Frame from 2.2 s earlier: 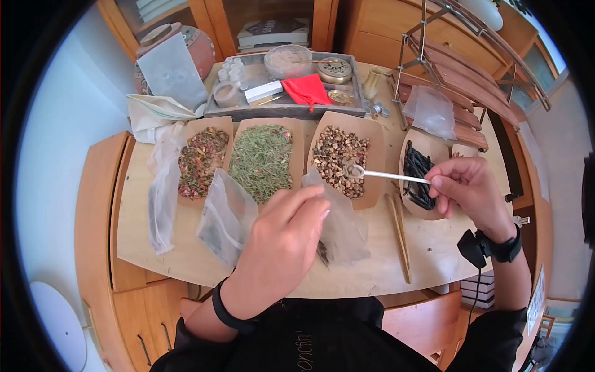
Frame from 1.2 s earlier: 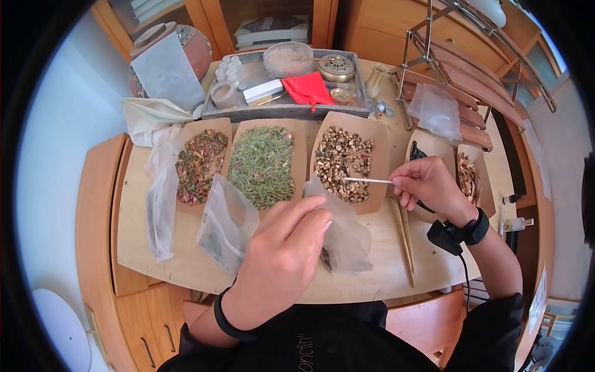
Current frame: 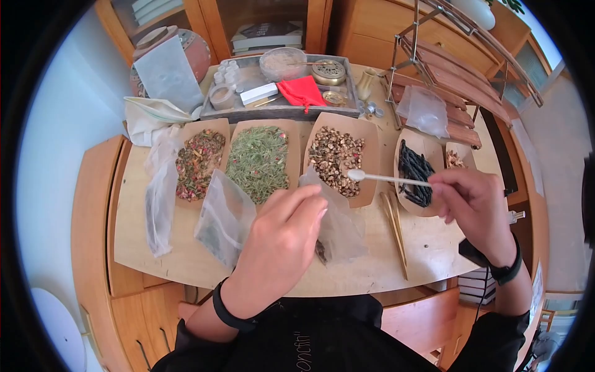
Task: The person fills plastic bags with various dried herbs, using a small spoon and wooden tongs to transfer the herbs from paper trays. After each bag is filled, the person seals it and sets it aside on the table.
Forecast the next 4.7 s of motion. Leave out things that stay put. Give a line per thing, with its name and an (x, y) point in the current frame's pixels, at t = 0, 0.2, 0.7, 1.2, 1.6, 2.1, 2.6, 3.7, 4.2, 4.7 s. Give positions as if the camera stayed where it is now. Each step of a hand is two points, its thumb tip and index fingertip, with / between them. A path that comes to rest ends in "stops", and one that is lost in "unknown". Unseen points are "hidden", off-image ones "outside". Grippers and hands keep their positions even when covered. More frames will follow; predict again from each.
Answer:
small white plastic spoon: (394, 179) (387, 178) (364, 184) (373, 175) (386, 209) (366, 173) (359, 168) (369, 176) (360, 167) (388, 194)
right hand: (438, 190)/(432, 189) (416, 180)/(415, 180) (387, 183)/(384, 187) (409, 177)/(404, 180) (435, 211)/(429, 207) (395, 175)/(392, 178) (389, 169)/(384, 171) (403, 177)/(400, 179) (388, 167)/(384, 170) (431, 189)/(426, 191)

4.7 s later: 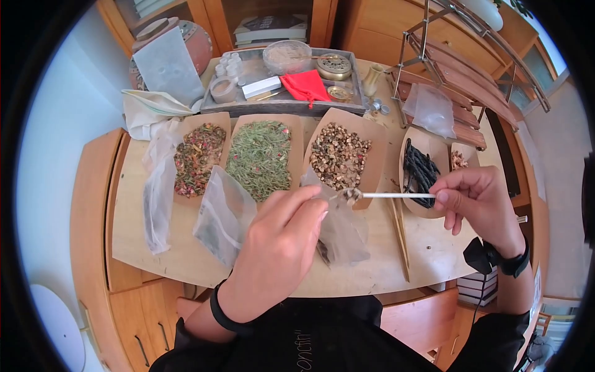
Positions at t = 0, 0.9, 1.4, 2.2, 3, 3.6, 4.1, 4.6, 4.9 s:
small white plastic spoon: (394, 195) (357, 167) (383, 171) (397, 194) (403, 170) (369, 180) (385, 177) (396, 191) (400, 181)
clear plastic zip bag: (340, 227) (339, 221) (345, 223) (344, 229) (311, 246) (325, 240) (332, 230) (333, 225) (323, 229)
left hand: (319, 218)/(321, 206) (316, 221)/(319, 207) (321, 219)/(324, 208) (316, 215)/(319, 207) (286, 233)/(290, 228) (301, 227)/(304, 218) (309, 220)/(313, 211) (309, 215)/(313, 210) (297, 221)/(301, 215)
right hand: (439, 193)/(433, 194) (385, 167)/(382, 173) (417, 174)/(412, 175) (454, 207)/(449, 201) (436, 176)/(432, 178) (397, 178)/(393, 182) (425, 180)/(419, 181) (447, 198)/(440, 195) (433, 185)/(430, 185)

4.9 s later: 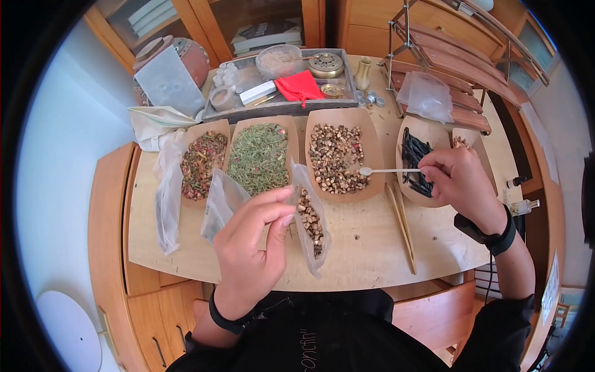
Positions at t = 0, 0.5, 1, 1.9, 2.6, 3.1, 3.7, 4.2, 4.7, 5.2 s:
small white plastic spoon: (394, 170) (369, 173) (373, 169) (393, 167) (364, 178) (374, 185) (386, 168) (363, 184) (365, 179) (367, 198)
clear plastic zip bag: (310, 219) (316, 219) (317, 215) stops
left hand: (285, 213)/(287, 207) (294, 214)/(294, 206) (294, 211)/(295, 204) (296, 207)/(298, 200) unknown
right hand: (428, 171)/(425, 171) (395, 168)/(392, 171) (407, 167)/(402, 170) (433, 170)/(428, 166) (394, 178)/(390, 181) (418, 180)/(413, 183) (429, 172)/(423, 170) (393, 182)/(390, 188) (395, 177)/(391, 181) (413, 191)/(409, 194)

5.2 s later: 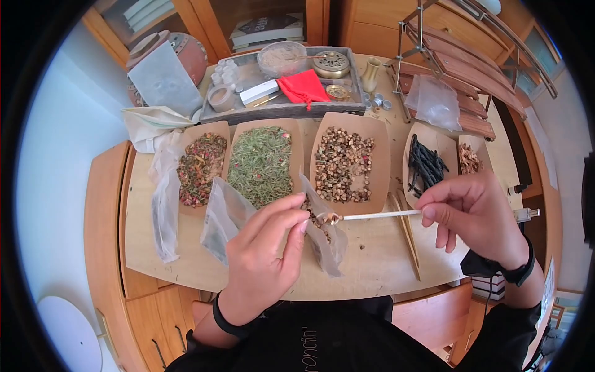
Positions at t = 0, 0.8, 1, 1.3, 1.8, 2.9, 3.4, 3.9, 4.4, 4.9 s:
small white plastic spoon: (379, 215) (371, 187) (363, 187) (367, 184) (383, 197) (391, 190) (366, 189) (382, 189) (377, 223) (404, 162)
clear plastic zip bag: (324, 230) (315, 228) (316, 228) (318, 227) (325, 228) (315, 232) (317, 230) (320, 230) (315, 232) (311, 233)
right hand: (426, 210)/(421, 212) (404, 188)/(401, 193) (396, 188)/(392, 193) (397, 184)/(393, 188) (427, 194)/(422, 197) (427, 191)/(423, 191) (397, 188)/(392, 191) (419, 188)/(414, 191) (430, 231)/(428, 227) (436, 175)/(434, 173)

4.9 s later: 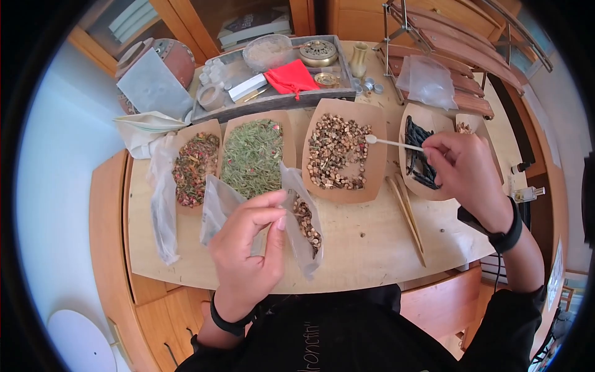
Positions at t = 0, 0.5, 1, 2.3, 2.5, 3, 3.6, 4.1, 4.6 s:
small white plastic spoon: (398, 144) (369, 146) (371, 140) (420, 215) (421, 210) (397, 216) (388, 218) (379, 219) (385, 230)
clear plastic zip bag: (304, 223) (324, 225) (318, 223) (296, 233) (302, 244) (318, 266) (349, 257) (351, 254) (347, 261)
left hand: (278, 222)/(279, 213) (297, 224)/(299, 218) (292, 219)/(296, 213) (269, 226)/(269, 221) (265, 235)/(268, 229) (291, 258)/(293, 253) (320, 246)/(340, 230) (330, 242)/(345, 225) (330, 260)/(334, 241)
right hand: (433, 155)/(430, 153) (400, 143)/(396, 147) (404, 141)/(401, 144) (453, 238)/(450, 233) (451, 239)/(448, 233) (420, 251)/(418, 242) (399, 251)/(406, 240) (378, 265)/(385, 250) (413, 228)/(412, 225)

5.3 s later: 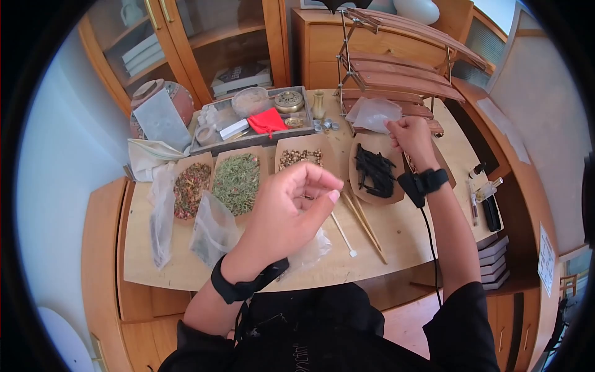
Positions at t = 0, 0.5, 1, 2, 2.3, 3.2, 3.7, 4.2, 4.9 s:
clear zip bag with red seal line: (375, 114) (337, 157) (320, 160) (338, 162) (320, 153) (341, 149) (347, 154) (354, 156) (350, 161)
wooden tongs: (364, 224) (364, 224) (364, 224) (364, 224) (364, 224) (401, 176) (394, 174) (407, 176) (403, 182)
left hand: (336, 196)/(333, 184) (383, 145)/(333, 129) (333, 129)/(322, 127) (355, 180)/(345, 123) (344, 157)/(326, 105) (341, 164)/(346, 122) (345, 169)/(354, 134) (349, 171)/(358, 136) (348, 175)/(354, 138)
right hand: (384, 123)/(393, 136) (348, 188)/(359, 184) (339, 212)/(347, 207) (385, 188)/(384, 184) (376, 230)/(386, 230) (412, 184)/(416, 183) (402, 183)/(405, 182) (410, 186)/(410, 193) (410, 194)/(411, 202)

